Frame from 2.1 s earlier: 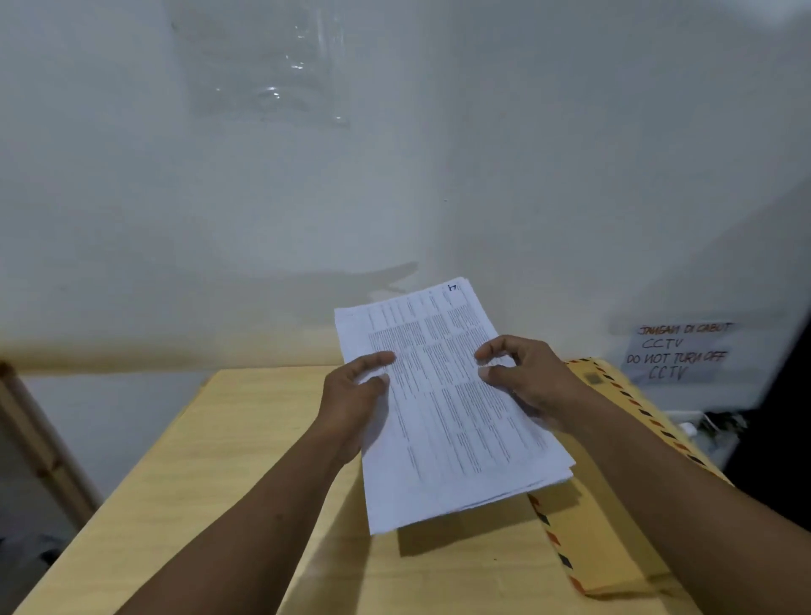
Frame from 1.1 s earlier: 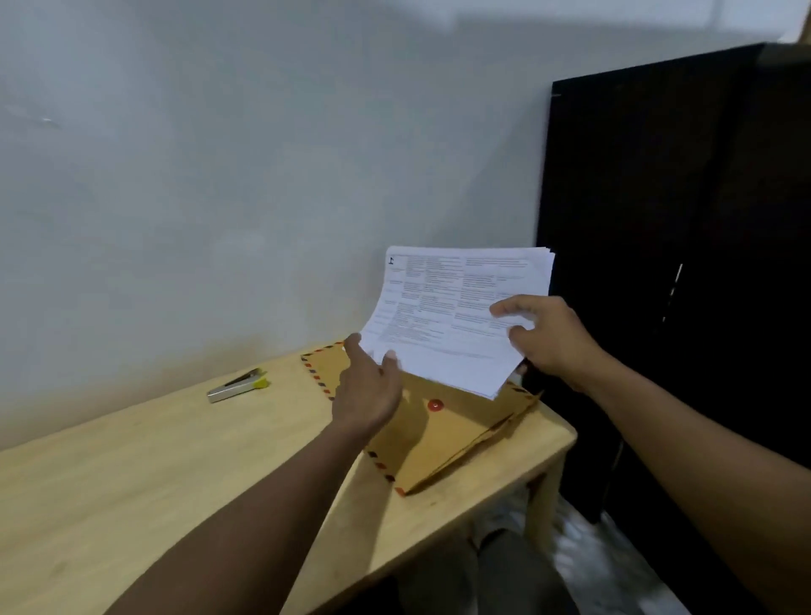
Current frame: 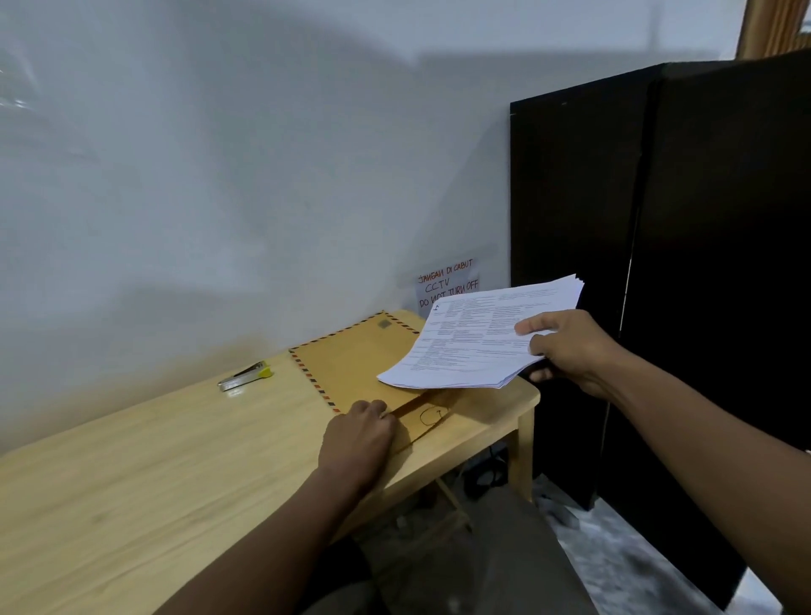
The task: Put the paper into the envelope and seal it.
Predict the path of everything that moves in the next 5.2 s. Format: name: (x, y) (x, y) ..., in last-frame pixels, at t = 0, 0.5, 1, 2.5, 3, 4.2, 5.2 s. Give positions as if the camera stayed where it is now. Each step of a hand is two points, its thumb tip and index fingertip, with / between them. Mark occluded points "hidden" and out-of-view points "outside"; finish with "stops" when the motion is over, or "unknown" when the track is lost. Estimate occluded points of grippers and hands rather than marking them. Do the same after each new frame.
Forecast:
stack of printed white papers: (484, 336) (518, 335) (544, 375) (423, 386) hidden hidden hidden
brown envelope with striped border: (374, 370) (384, 360) (401, 361) (378, 362) (373, 357) (360, 368) (360, 369)
left hand: (392, 437)/(398, 407) (409, 413)/(399, 379) (434, 416)/(410, 384) (408, 423)/(386, 373) (419, 427)/(387, 379) (369, 442)/(349, 439) (369, 448)/(347, 440)
right hand: (534, 351)/(519, 338) (583, 341)/(568, 334) (642, 372)/(630, 372) (461, 375)/(458, 364) (422, 367)/(416, 359) (401, 420)/(381, 414) (383, 429)/(383, 433)

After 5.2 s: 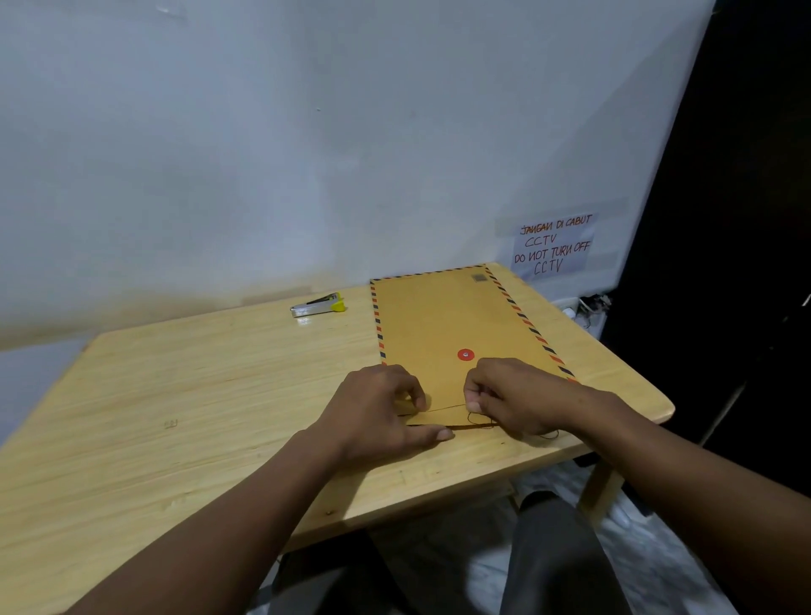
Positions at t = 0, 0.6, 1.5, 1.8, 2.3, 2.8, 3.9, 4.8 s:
brown envelope with striped border: (451, 330) (452, 329) (452, 328) (450, 328) (448, 334) (464, 341) (528, 431) (485, 411)
left hand: (453, 428)/(425, 407) (454, 427)/(425, 407) (430, 389)/(423, 400) (419, 390)/(405, 400) (408, 403)/(393, 404) (398, 381)/(392, 378) (379, 370)/(387, 365) (378, 356)/(390, 346)
right hand: (467, 405)/(468, 410) (463, 400)/(469, 405) (482, 328)/(478, 332) (493, 313)/(488, 313) (476, 274)/(476, 275) (470, 365)/(463, 349) (436, 368)/(444, 366) (411, 329)/(411, 342)

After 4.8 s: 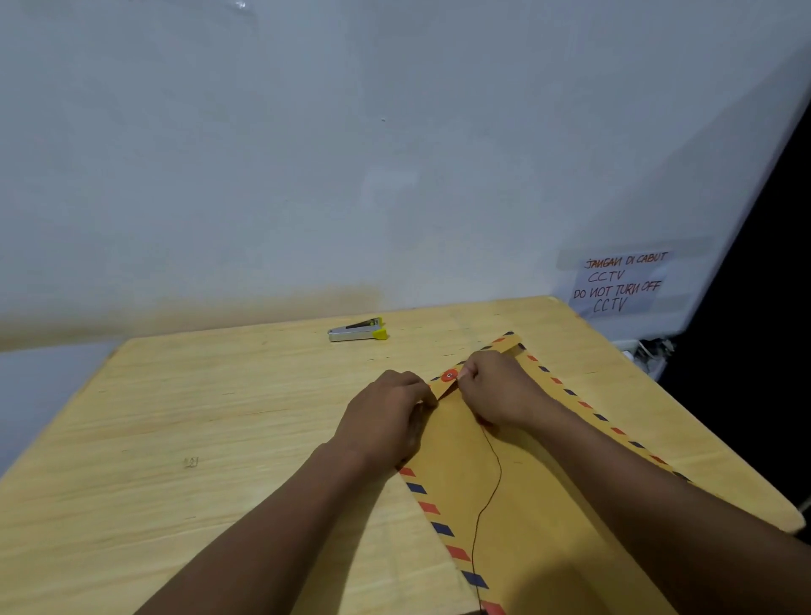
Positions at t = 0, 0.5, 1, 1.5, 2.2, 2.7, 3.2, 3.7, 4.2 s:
brown envelope with striped border: (551, 488) (552, 497) (560, 503) (562, 509) (560, 508) (532, 502) (520, 494) (518, 497) (529, 499)
left hand: (425, 403)/(439, 391) (434, 416)/(455, 387) (449, 433)/(483, 401) (450, 436)/(484, 403) (446, 424)/(454, 389) (441, 430)/(428, 398) (441, 429)/(433, 399) (446, 427)/(441, 389) (448, 425)/(444, 397)
right hand: (465, 374)/(463, 389) (486, 383)/(485, 393) (520, 396)/(513, 403) (509, 421)/(490, 410) (507, 437)/(501, 456) (446, 383)/(442, 389) (438, 377)/(441, 376) (434, 375)/(440, 375) (479, 384)/(481, 386)

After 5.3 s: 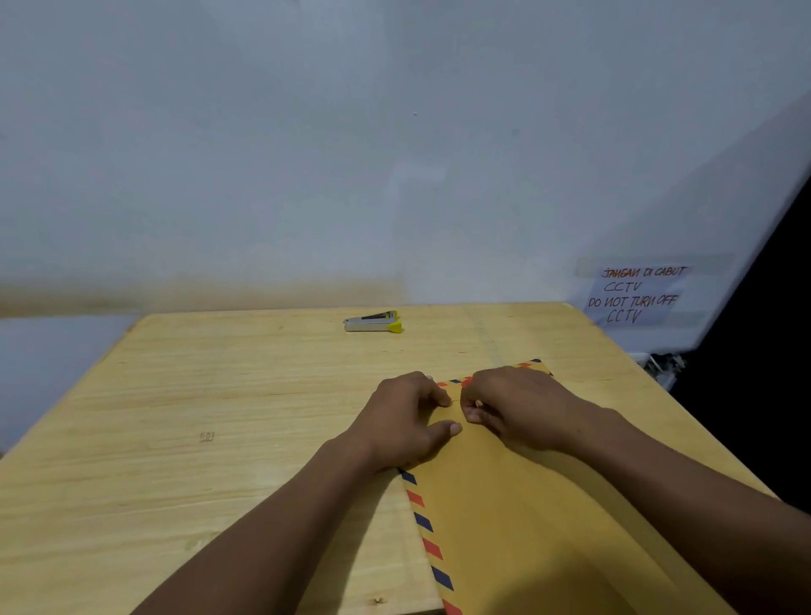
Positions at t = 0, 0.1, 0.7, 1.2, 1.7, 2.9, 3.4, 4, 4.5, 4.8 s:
brown envelope with striped border: (539, 501) (536, 499) (531, 492) (537, 505) (550, 514) (504, 430) (488, 420) (501, 416) (550, 333) (478, 330)
left hand: (458, 423)/(450, 397) (459, 425)/(448, 398) (459, 426)/(448, 398) (461, 422)/(452, 401) (451, 431)/(437, 410) (400, 353)/(389, 344) (378, 338)/(373, 333) (408, 368)/(403, 361) (512, 269)/(517, 299) (467, 198)/(489, 240)
right hand: (471, 407)/(471, 416) (468, 398)/(466, 405) (454, 373)/(456, 375) (489, 391)/(488, 396) (561, 433)/(570, 421) (547, 368)/(529, 352) (532, 366)/(513, 353) (544, 359)/(530, 349) (558, 201)/(539, 195) (481, 232)/(474, 232)

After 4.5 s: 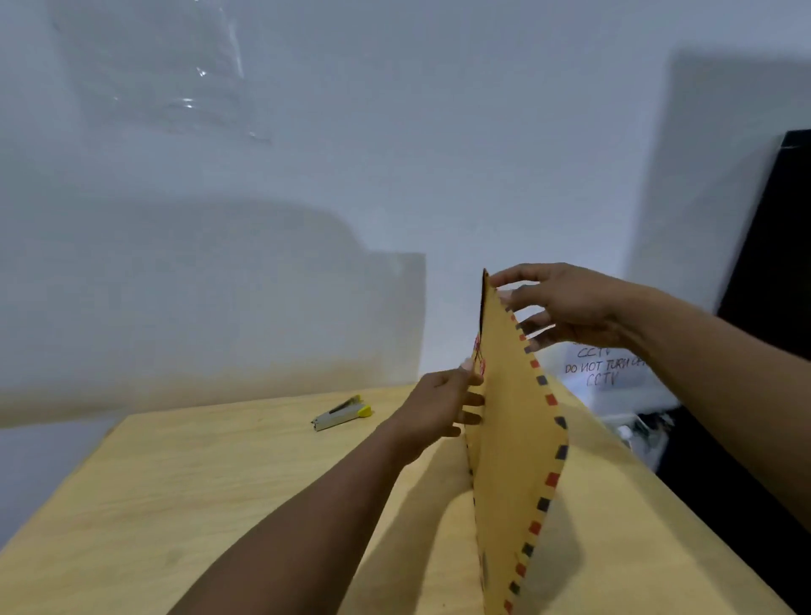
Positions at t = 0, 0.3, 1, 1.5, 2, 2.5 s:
brown envelope with striped border: (509, 425) (436, 431) (475, 511) (463, 481) (415, 474) (415, 474)
small silver and yellow stapler: (342, 413) (342, 413) (342, 413) (343, 413) (299, 463) (296, 466)
left hand: (471, 360)/(483, 383) (416, 309)/(442, 340) (389, 470)/(387, 454) (346, 440)/(342, 432) (309, 489)/(315, 475) (311, 484)/(319, 467)
right hand: (502, 300)/(487, 293) (438, 329)/(433, 327) (425, 479)/(428, 453) (418, 469)/(414, 441) (374, 465)/(373, 441) (370, 463)/(370, 437)

